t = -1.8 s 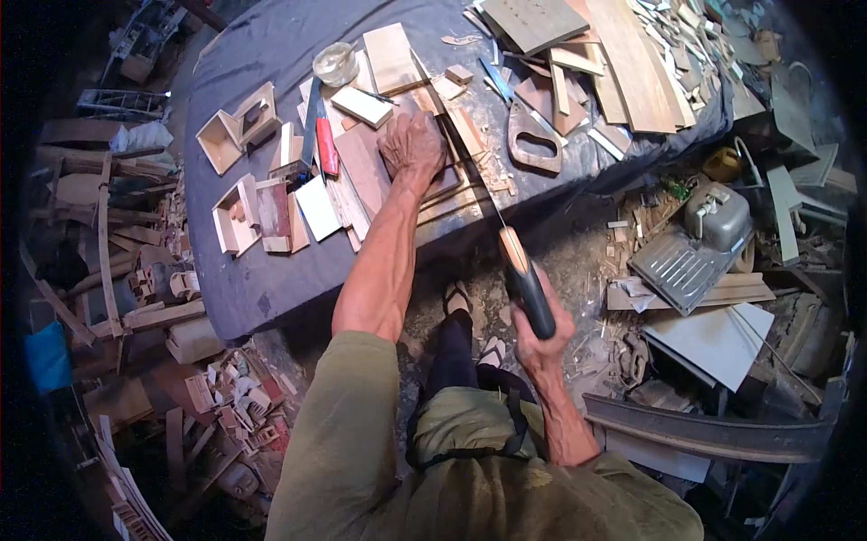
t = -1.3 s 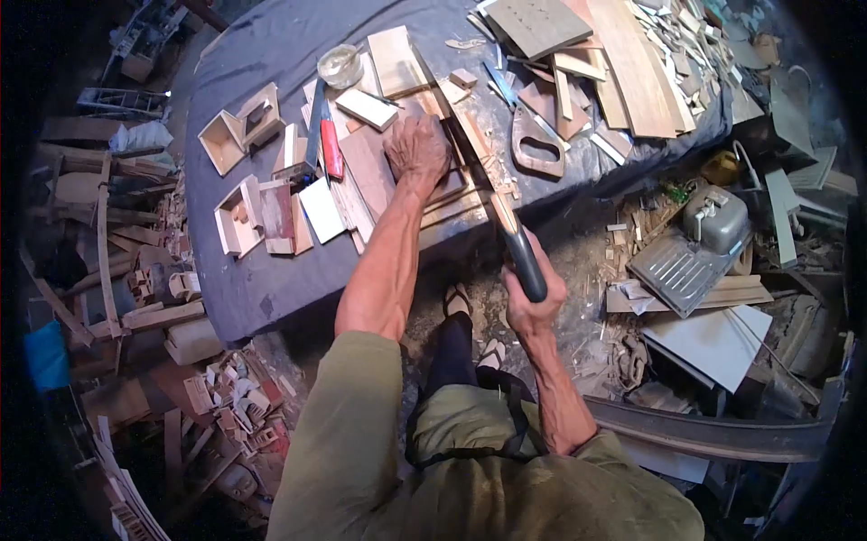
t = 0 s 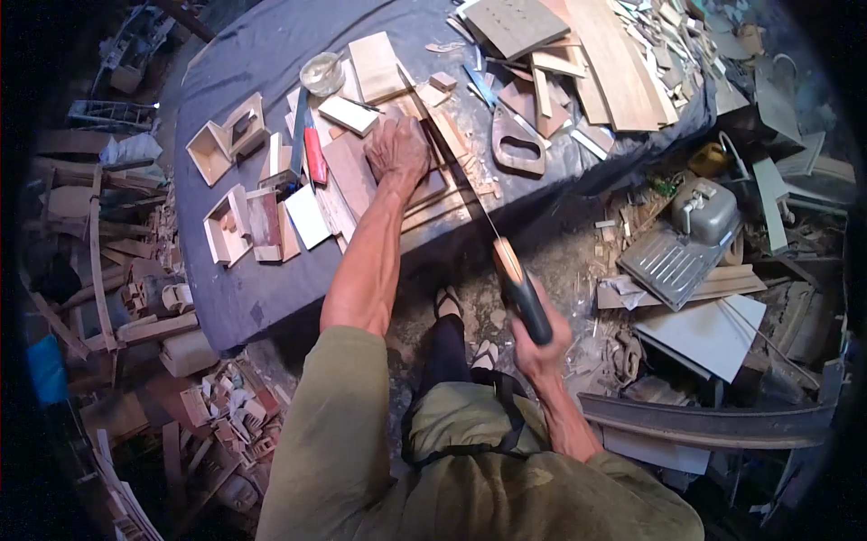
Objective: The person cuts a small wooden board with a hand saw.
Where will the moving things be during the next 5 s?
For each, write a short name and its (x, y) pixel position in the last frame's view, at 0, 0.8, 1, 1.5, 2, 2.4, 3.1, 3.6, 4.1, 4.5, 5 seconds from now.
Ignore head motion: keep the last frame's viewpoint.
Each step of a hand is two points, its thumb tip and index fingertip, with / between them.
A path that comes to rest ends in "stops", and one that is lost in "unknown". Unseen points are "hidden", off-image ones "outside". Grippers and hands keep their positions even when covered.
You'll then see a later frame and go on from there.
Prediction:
hand saw with black and orange handle: (492, 227) (495, 241) (483, 225) (496, 246) (503, 265) (473, 188) (506, 214) (501, 218) (499, 224) (497, 224) (496, 217)
right hand: (514, 313)/(530, 272) (515, 325)/(531, 286) (506, 307)/(521, 266) (518, 329)/(531, 290) (519, 348)/(533, 307) (494, 268)/(509, 222) (527, 304)/(546, 258) (526, 307)/(541, 262) (523, 309)/(539, 264) (520, 307)/(537, 262) (517, 305)/(534, 260)

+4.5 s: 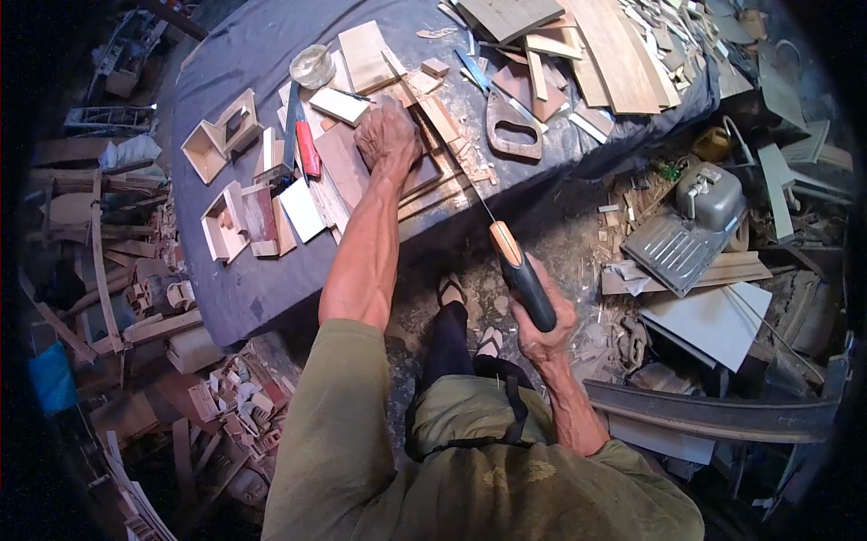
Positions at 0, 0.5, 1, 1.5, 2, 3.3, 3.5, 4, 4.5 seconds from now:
hand saw with black and orange handle: (489, 212) (488, 205) (474, 190) (474, 186) (493, 234) (501, 245) (484, 201) (494, 230) (487, 224)
right hand: (515, 298)/(531, 251) (512, 295)/(528, 249) (500, 278)/(514, 232) (499, 272)/(511, 226) (518, 322)/(529, 279) (525, 328)/(538, 290) (509, 288)/(525, 243) (518, 322)/(533, 277) (517, 315)/(529, 273)

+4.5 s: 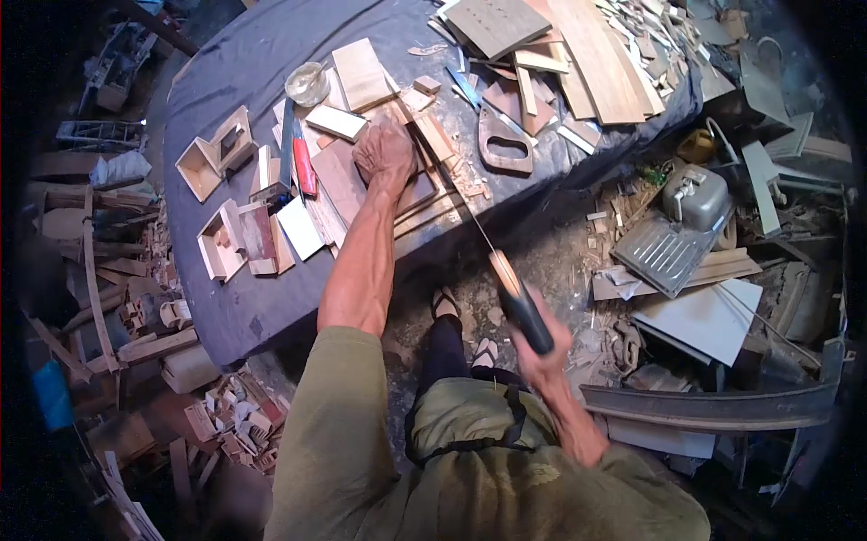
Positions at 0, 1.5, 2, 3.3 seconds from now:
hand saw with black and orange handle: (486, 238) (474, 194) (485, 227) (488, 249)
right hand: (518, 323)/(527, 282) (498, 275)/(515, 228) (514, 322)/(525, 273) (512, 335)/(525, 291)

